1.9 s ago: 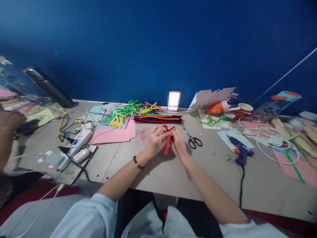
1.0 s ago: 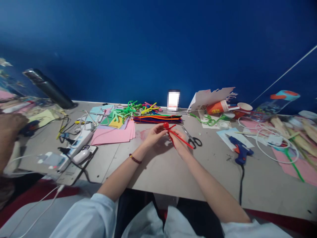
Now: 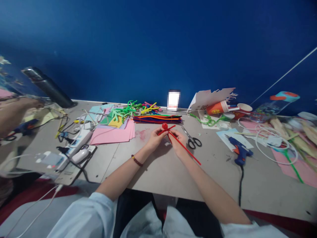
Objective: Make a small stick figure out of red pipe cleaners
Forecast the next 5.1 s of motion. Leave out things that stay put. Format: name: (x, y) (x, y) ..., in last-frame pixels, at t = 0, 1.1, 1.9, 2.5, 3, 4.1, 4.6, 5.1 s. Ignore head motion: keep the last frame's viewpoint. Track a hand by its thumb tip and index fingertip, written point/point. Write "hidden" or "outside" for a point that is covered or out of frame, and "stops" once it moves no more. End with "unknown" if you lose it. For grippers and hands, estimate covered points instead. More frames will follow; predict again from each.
left hand: (170, 132)/(167, 133) (169, 132)/(168, 132) (168, 132)/(168, 131) (168, 133)/(168, 130) (169, 131)/(168, 130) (166, 129)/(164, 126) (168, 131)/(166, 127) (169, 132)/(167, 128)

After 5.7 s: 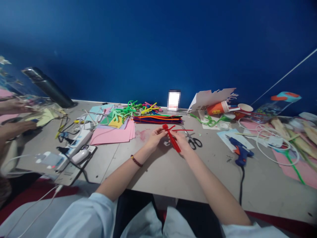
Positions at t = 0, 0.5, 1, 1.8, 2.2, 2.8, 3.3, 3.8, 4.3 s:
right hand: (170, 130)/(171, 134) (169, 134)/(166, 128) (170, 135)/(164, 127) (167, 133)/(168, 130) (170, 134)/(167, 131) (170, 135)/(169, 132) (169, 134)/(166, 132) (169, 131)/(168, 135) (171, 130)/(175, 129)

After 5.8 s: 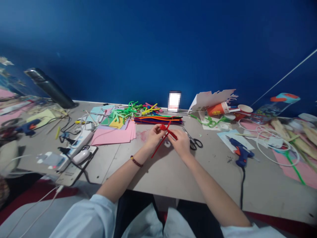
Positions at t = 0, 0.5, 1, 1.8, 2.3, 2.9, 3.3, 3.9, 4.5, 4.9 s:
right hand: (168, 134)/(168, 132) (169, 134)/(167, 134) (171, 131)/(169, 139) (170, 133)/(170, 128) (171, 133)/(167, 131) (169, 134)/(167, 131) (170, 133)/(167, 132) (171, 131)/(174, 130) (170, 133)/(170, 128) (171, 133)/(167, 131)

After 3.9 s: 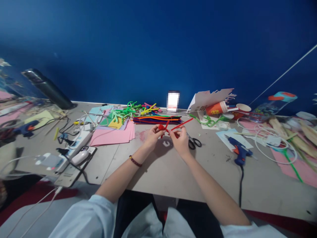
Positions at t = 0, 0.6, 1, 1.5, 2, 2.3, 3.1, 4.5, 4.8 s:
right hand: (170, 131)/(173, 129) (169, 133)/(168, 128) (170, 133)/(166, 131) (168, 134)/(167, 130) (170, 134)/(168, 131) (169, 133)/(167, 132) (171, 131)/(169, 135) (170, 133)/(166, 129) (170, 133)/(167, 130)

